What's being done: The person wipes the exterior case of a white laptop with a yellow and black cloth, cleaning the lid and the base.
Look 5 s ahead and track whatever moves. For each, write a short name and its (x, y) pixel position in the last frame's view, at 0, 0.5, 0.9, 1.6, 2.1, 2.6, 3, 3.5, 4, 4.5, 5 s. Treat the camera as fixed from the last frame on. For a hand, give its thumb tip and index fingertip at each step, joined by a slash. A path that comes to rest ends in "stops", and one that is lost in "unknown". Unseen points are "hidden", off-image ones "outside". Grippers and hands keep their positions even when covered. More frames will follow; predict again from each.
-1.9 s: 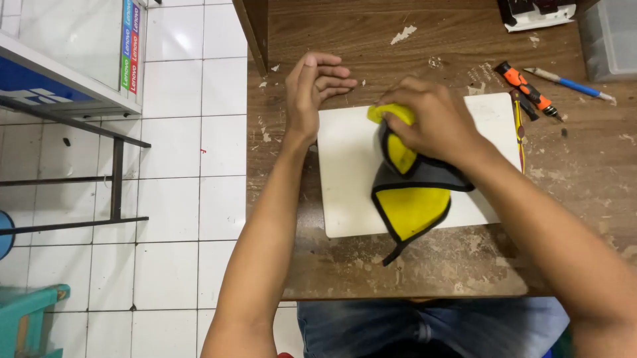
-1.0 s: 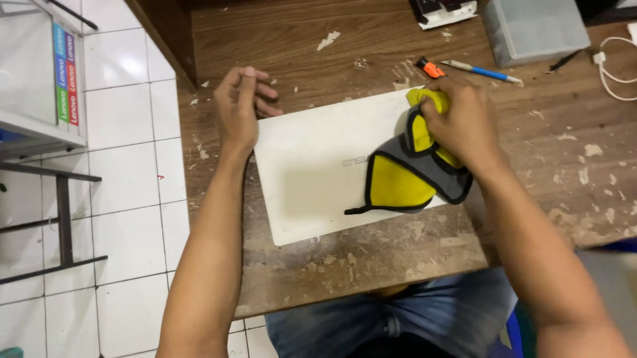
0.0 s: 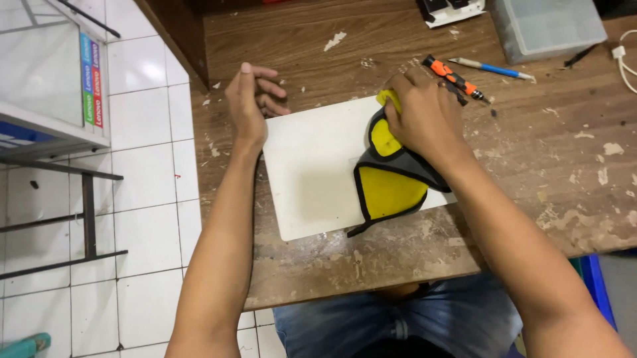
yellow and black cloth: (393, 167) (317, 202) (296, 184) (407, 170) (324, 221) (327, 220) (329, 184) (386, 232) (340, 220) (400, 252) (422, 177)
left hand: (245, 66)/(277, 75) (191, 80)/(264, 66) (184, 78)/(257, 64) (240, 74)/(270, 69) (244, 75)/(266, 67) (245, 74)/(267, 67) (248, 73)/(268, 66) (250, 73)/(269, 67) (253, 74)/(268, 68) (252, 73)/(268, 68) (262, 73)/(272, 69)
right hand: (391, 101)/(393, 88) (265, 163)/(248, 151) (262, 126)/(257, 115) (385, 110)/(377, 104) (270, 180)/(262, 176) (283, 175)/(274, 168) (291, 129)/(286, 124) (333, 195)/(320, 193) (288, 179)/(276, 177) (359, 206)/(337, 208) (408, 112)/(400, 103)

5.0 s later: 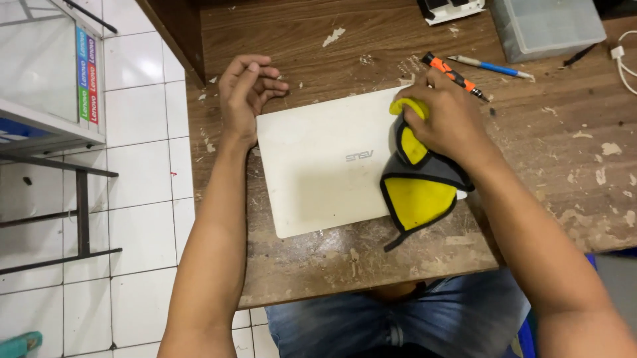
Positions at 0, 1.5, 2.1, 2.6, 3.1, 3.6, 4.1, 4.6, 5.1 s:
yellow and black cloth: (420, 174) (391, 209) (393, 211) (398, 221) (436, 158) (435, 159) (435, 163) (341, 187) (356, 280)
white ASUS laptop: (359, 156) (359, 156) (359, 156) (359, 156) (359, 156) (359, 156) (359, 156) (381, 174) (377, 171)
right hand: (407, 109)/(398, 99) (354, 169)/(346, 167) (356, 170)/(348, 169) (365, 170)/(348, 165) (438, 97)/(434, 80) (440, 98)/(437, 87) (425, 103)/(418, 93) (295, 138)/(287, 132) (299, 274)/(297, 262)

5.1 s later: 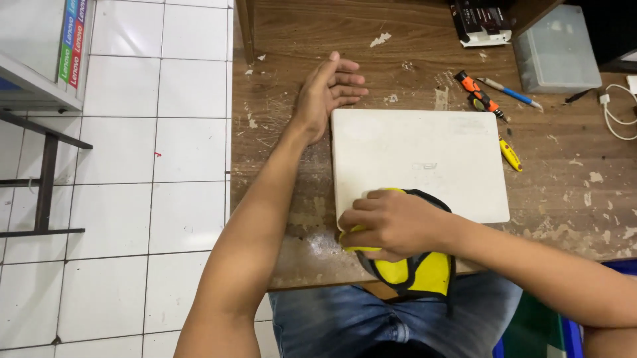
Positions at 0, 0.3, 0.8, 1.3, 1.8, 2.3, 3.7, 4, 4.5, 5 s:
yellow and black cloth: (408, 261) (405, 260) (492, 216) (431, 202) (439, 198) (455, 195) (488, 157) (453, 165) (385, 203) (441, 220)
yellow toothbrush: (507, 149) (507, 149) (507, 149) (507, 149) (507, 149) (507, 149) (589, 109) (621, 119) stops
orange and black screwdriver: (480, 94) (480, 94) (480, 94) (480, 94) (480, 94) (491, 88) (500, 88) stops
blue craft knife: (511, 92) (511, 92) (511, 92) (511, 92) (511, 92) (511, 92) (542, 87) (558, 92) stops
left hand: (334, 57)/(357, 68) (359, 74)/(366, 78) (376, 98)/(375, 95) (374, 94)/(372, 93) (450, 165)/(447, 110) (449, 195)/(485, 144) (499, 155)/(511, 122) (457, 157)/(472, 125) (383, 201)/(389, 161) (455, 230)/(453, 188)
right hand: (352, 251)/(343, 242) (365, 223)/(352, 216) (491, 155)/(489, 145) (406, 147)/(398, 136) (405, 156)/(416, 115) (494, 102)/(491, 92) (496, 110)/(503, 98) (492, 109)/(503, 96) (488, 103)/(499, 94) (489, 102)/(500, 96)

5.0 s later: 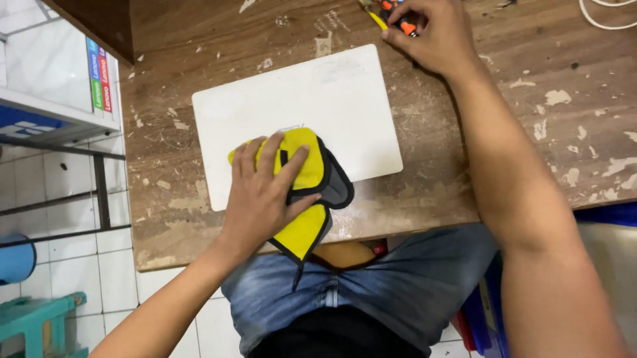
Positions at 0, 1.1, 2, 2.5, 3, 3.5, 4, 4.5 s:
yellow and black cloth: (297, 189) (245, 213) (258, 99) (364, 73) (405, 106) (384, 207) (386, 203) (323, 121)
white ASUS laptop: (297, 127) (297, 127) (297, 127) (297, 127) (312, 151) (309, 148) (306, 147) (293, 124)
left hand: (321, 197)/(304, 153) (252, 218)/(243, 177) (266, 79)/(253, 57) (379, 56)/(374, 28) (422, 109)/(434, 80) (400, 227)/(416, 197) (383, 224)/(417, 184) (330, 127)/(333, 89)
right hand: (384, 38)/(391, 26) (391, 46)/(395, 26) (363, 70)/(361, 50) (430, 26)/(409, 7) (462, 5)/(434, 3) (450, 13)/(424, 15) (393, 61)/(395, 54) (395, 55)/(392, 49)

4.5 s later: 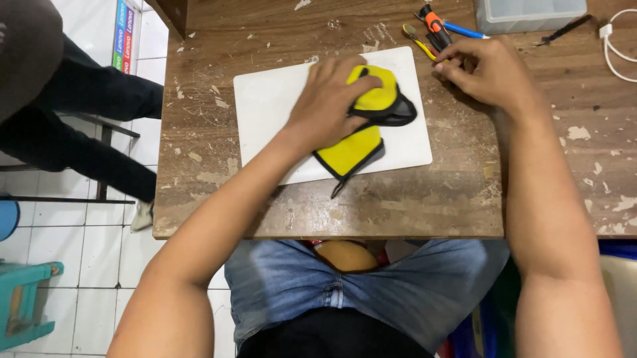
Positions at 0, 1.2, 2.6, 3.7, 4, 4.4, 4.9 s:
yellow and black cloth: (363, 117) (370, 95) (291, 121) (290, 158) (265, 128) (365, 104) (407, 113)
left hand: (369, 124)/(380, 89) (381, 91)/(389, 60) (298, 122)/(307, 87) (300, 168)/(307, 124) (275, 129)/(279, 91) (376, 108)/(387, 73) (426, 114)/(430, 83)
right hand: (439, 68)/(436, 63) (432, 82)/(424, 77) (427, 74)/(422, 70) (427, 73)/(427, 68) (426, 73)/(424, 69) (426, 72)/(426, 68) (438, 65)/(435, 61)

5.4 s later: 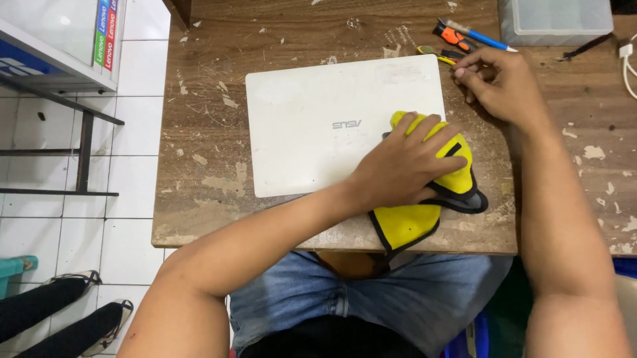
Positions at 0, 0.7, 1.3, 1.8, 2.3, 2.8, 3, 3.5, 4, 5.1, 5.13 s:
yellow and black cloth: (428, 181) (274, 206) (361, 195) (417, 188) (279, 205) (283, 158) (280, 123) (305, 94) (360, 88) (356, 89) (357, 93)
left hand: (435, 187)/(456, 161) (282, 215)/(286, 170) (354, 181)/(384, 169) (402, 173)/(442, 167) (268, 201)/(292, 170) (271, 137)/(257, 108) (268, 98)/(257, 67) (323, 71)/(315, 41) (378, 69)/(369, 19) (283, 32)/(282, 33) (285, 34)/(284, 34)
right hand: (458, 73)/(458, 72) (454, 84)/(453, 76) (447, 88)/(434, 62) (445, 89)/(435, 61) (448, 85)/(436, 60) (441, 83)/(435, 61) (435, 87)/(435, 66) (432, 89)/(435, 66) (432, 92)/(436, 66) (292, 63)/(301, 61) (293, 64)/(301, 63)

